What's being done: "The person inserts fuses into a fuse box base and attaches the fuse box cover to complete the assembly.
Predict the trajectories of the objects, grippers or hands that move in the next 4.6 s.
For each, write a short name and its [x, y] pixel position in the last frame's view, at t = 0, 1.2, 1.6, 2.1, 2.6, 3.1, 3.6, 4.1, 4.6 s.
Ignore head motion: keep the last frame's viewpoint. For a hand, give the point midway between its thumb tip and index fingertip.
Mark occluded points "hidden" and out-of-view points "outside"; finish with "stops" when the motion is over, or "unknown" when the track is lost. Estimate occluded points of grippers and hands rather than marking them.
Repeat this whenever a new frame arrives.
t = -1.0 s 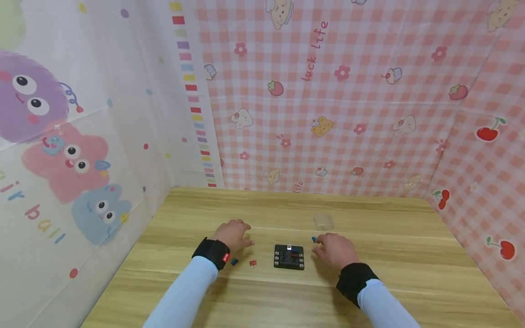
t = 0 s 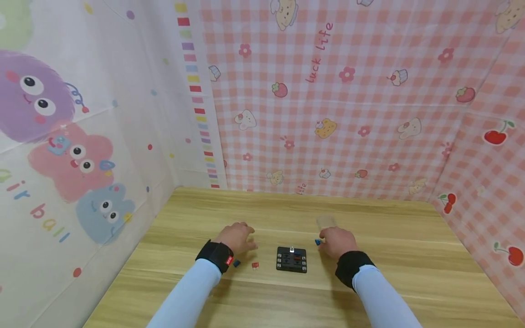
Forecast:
left hand: [254, 236] [255, 237] [256, 238] [256, 237] [258, 238] [260, 238] [262, 240] [265, 241] [267, 242]

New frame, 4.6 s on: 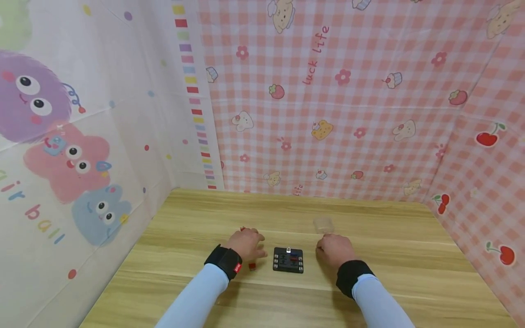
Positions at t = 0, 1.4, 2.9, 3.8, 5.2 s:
blue blade fuse: hidden hidden [305, 244] [296, 251] [292, 260]
left hand: [264, 243] [266, 244] [275, 248] [281, 255] [282, 256]
right hand: [315, 246] [316, 247] [302, 241] [295, 248] [291, 257]

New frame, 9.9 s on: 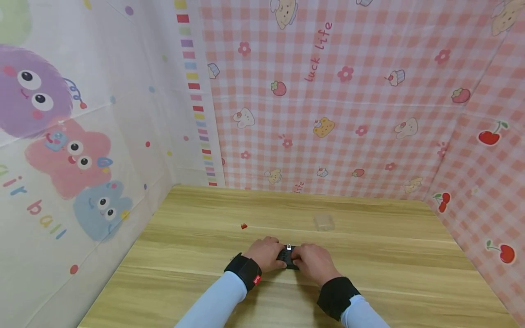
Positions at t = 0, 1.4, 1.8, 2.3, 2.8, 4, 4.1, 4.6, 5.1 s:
left hand: [282, 254] [280, 248] [272, 243] [263, 238] [254, 234] [243, 230] stops
right hand: [291, 257] [296, 252] [299, 248] [303, 248] [303, 249] [300, 252] stops

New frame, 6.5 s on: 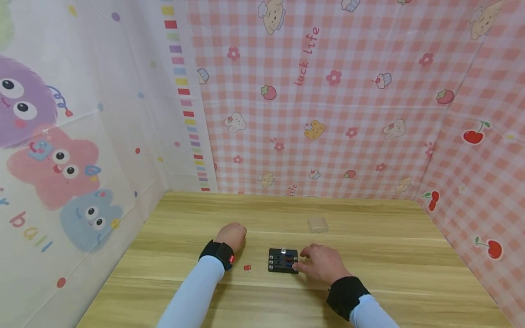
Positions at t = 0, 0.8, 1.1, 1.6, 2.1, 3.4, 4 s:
red blade fuse: hidden hidden hidden hidden hidden [266, 237] [274, 246]
left hand: [242, 235] [243, 237] [243, 236] [243, 235] [244, 232] [265, 235] [274, 242]

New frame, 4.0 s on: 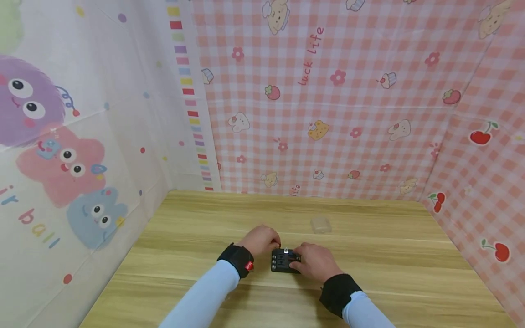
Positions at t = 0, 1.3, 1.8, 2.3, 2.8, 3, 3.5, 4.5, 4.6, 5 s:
left hand: [277, 242] [281, 250] [280, 250] [280, 251] [280, 251] [280, 251] [280, 251] [274, 249] [273, 248] [266, 244]

